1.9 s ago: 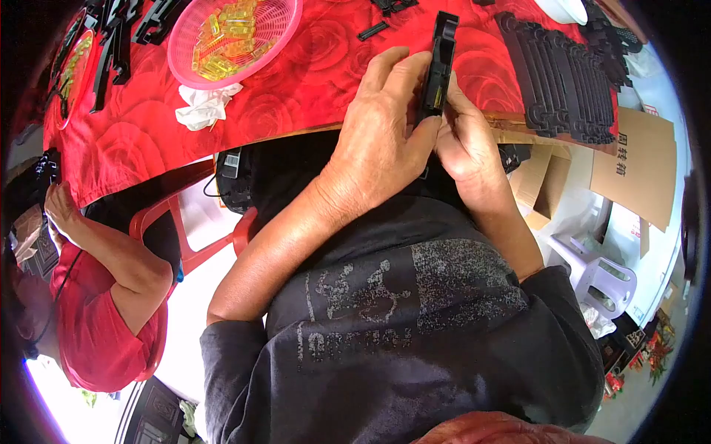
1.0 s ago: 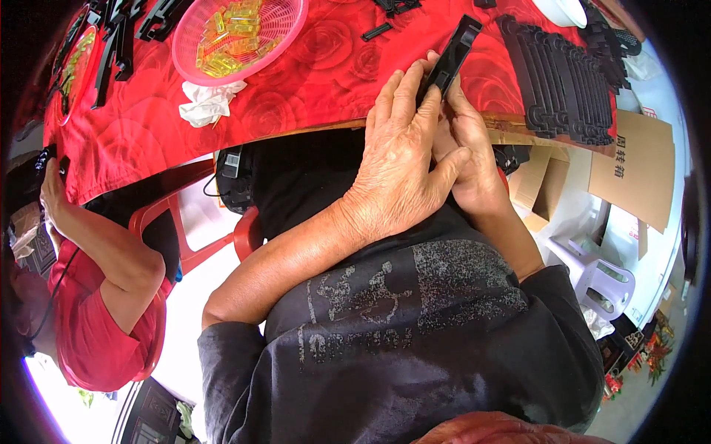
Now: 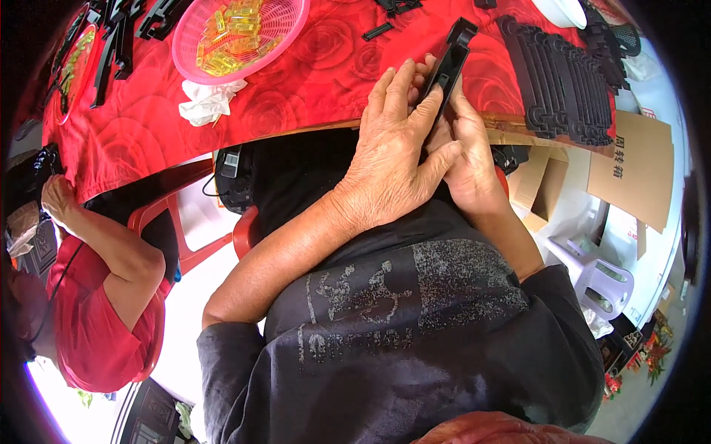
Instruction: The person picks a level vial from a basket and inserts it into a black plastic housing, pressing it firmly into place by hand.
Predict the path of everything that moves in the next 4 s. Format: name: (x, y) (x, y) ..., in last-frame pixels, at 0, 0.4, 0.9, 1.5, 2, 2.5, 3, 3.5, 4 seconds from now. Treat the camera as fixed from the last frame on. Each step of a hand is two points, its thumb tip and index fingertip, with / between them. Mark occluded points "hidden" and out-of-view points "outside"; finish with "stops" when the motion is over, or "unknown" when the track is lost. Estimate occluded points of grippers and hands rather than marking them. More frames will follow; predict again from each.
black plastic level housing: (443, 81) (438, 81) (438, 80) (435, 82) (436, 80) (430, 77) (438, 86) (437, 94) (434, 97)
left hand: (452, 149)/(434, 88) (450, 152)/(435, 88) (445, 137)/(435, 85) (406, 108)/(397, 88) (409, 110)/(402, 98) (418, 99)/(406, 97) (421, 108)/(408, 109) (424, 120)/(412, 117) (418, 118)/(411, 117)
right hand: (465, 78)/(426, 63) (460, 77)/(423, 64) (458, 76)/(423, 62) (456, 74)/(423, 62) (456, 73)/(424, 61) (451, 73)/(416, 61) (487, 52)/(443, 31) (484, 61)/(441, 49) (483, 63)/(443, 56)

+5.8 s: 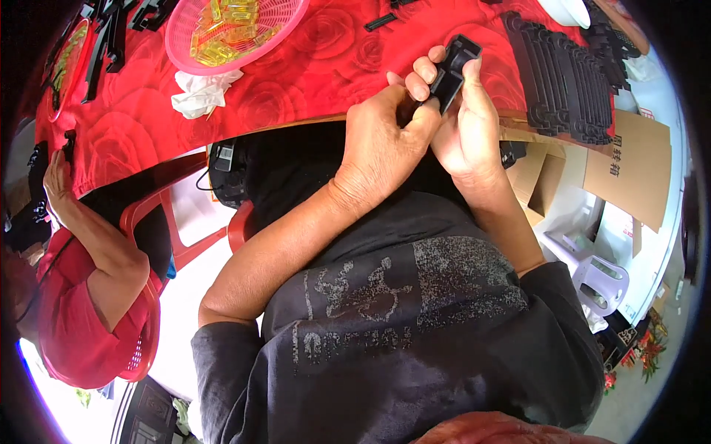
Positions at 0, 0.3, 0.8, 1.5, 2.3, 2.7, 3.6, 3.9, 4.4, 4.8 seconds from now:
black plastic level housing: (438, 98) (455, 97) (445, 120) (433, 135) (450, 124) (461, 118) (466, 121) (472, 122) (466, 121) (466, 122)
left hand: (429, 107)/(419, 115) (446, 113)/(425, 105) (422, 61)/(419, 36) (375, 78)/(371, 78) (421, 145)/(421, 123) (431, 139)/(420, 134) (438, 137)/(437, 138) (449, 140)/(449, 137) (454, 132)/(450, 147) (459, 124)/(450, 155)
right hand: (489, 60)/(436, 56) (502, 55)/(460, 49) (465, 48)/(416, 63) (492, 81)/(395, 98) (540, 90)/(480, 78) (537, 89)/(476, 81) (528, 86)/(478, 84) (535, 86)/(482, 84) (523, 84)/(472, 83) (523, 85)/(471, 85)

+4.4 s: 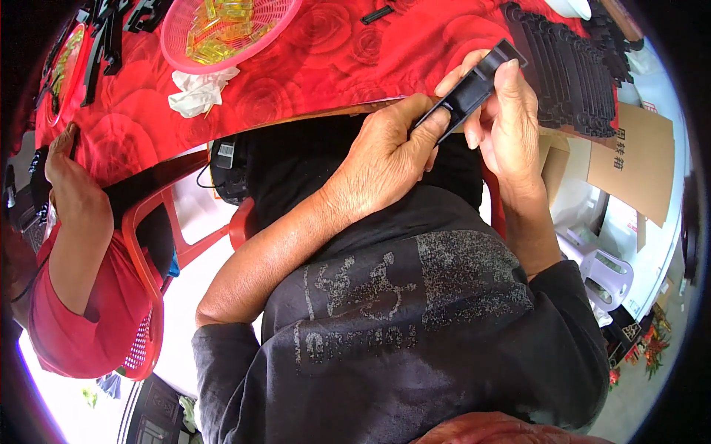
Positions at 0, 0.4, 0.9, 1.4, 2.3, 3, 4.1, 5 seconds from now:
black plastic level housing: (457, 105) (457, 107) (463, 110) (466, 118) (464, 108) (473, 108) (469, 102) (475, 99)
left hand: (444, 118)/(441, 134) (448, 109)/(441, 143) (455, 118)/(448, 148) (449, 131)/(443, 155) (443, 124)/(444, 133) (460, 119)/(454, 137) (452, 114)/(449, 128) (455, 165)/(466, 110)
right hand: (517, 63)/(461, 65) (517, 64)/(460, 67) (520, 69)/(464, 75) (521, 83)/(465, 85) (524, 72)/(467, 74) (530, 77)/(468, 76) (527, 68)/(467, 71) (530, 61)/(483, 70)

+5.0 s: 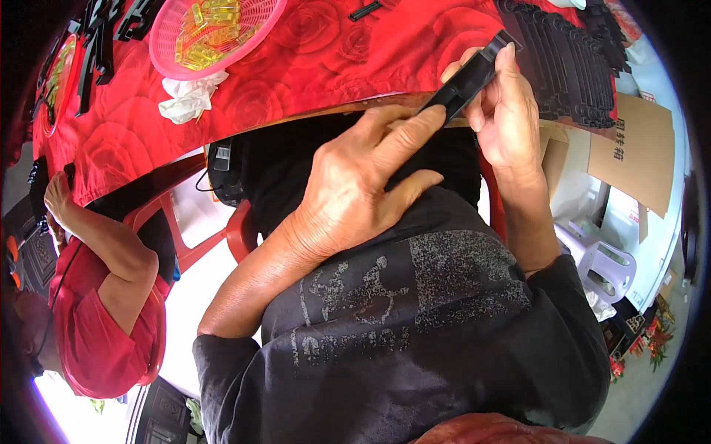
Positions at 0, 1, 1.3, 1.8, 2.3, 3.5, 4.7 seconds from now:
black plastic level housing: (451, 97) (447, 102) (455, 102) (460, 103) (457, 103) (438, 116) (428, 115)
left hand: (429, 171)/(437, 110) (411, 166)/(432, 114) (419, 163)/(445, 110) (424, 172)/(445, 120) (420, 174)/(441, 113) (400, 185)/(421, 129) (395, 182)/(422, 114)
right hand: (513, 51)/(462, 63) (514, 53)/(458, 61) (519, 53)/(463, 62) (520, 55)/(464, 62) (525, 59)/(471, 51) (531, 46)/(453, 47) (537, 44)/(438, 51)

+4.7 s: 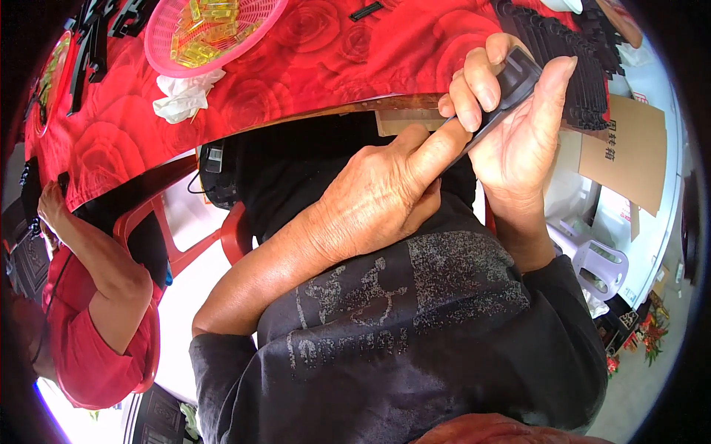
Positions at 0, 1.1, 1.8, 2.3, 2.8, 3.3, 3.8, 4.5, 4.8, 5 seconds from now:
black plastic level housing: (475, 122) (475, 121) (471, 123) (462, 124) (464, 122) (441, 135) (465, 138) (446, 146) (450, 154) (449, 154)
left hand: (430, 186)/(466, 119) (425, 193)/(451, 129) (423, 196)/(452, 134) (419, 194)/(441, 133) (422, 193)/(444, 133) (410, 200)/(432, 142) (420, 201)/(411, 134) (416, 170)/(423, 165) (414, 177)/(422, 176) (413, 177)/(422, 178)
right hand: (581, 68)/(495, 61) (585, 71)/(498, 53) (579, 69)/(490, 56) (575, 69)/(477, 58) (574, 67)/(481, 60) (551, 65)/(454, 70) (570, 81)/(510, 68) (556, 94)/(491, 90) (564, 104)/(497, 96) (559, 102)/(493, 96)

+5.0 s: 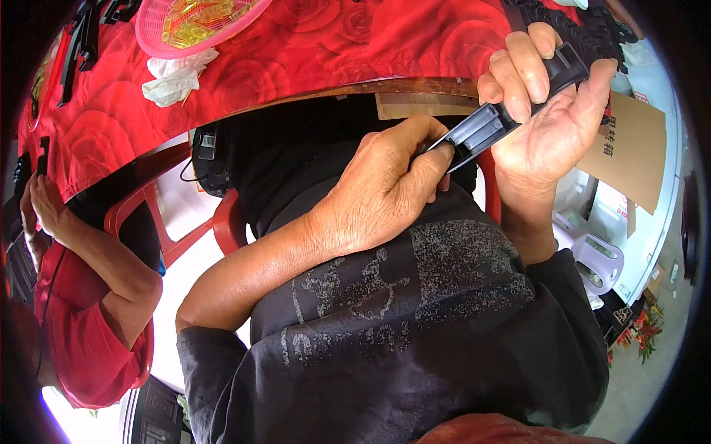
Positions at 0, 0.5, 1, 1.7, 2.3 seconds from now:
black plastic level housing: (491, 122) (508, 123) (515, 114) (517, 126) (563, 107)
left hand: (443, 150)/(449, 153) (464, 153)/(465, 160) (484, 139)/(476, 155) (484, 136)/(461, 176) (532, 119)/(512, 159)
right hand: (616, 76)/(547, 56) (617, 74)/(562, 61) (603, 61)/(562, 70) (613, 69)/(567, 85) unknown

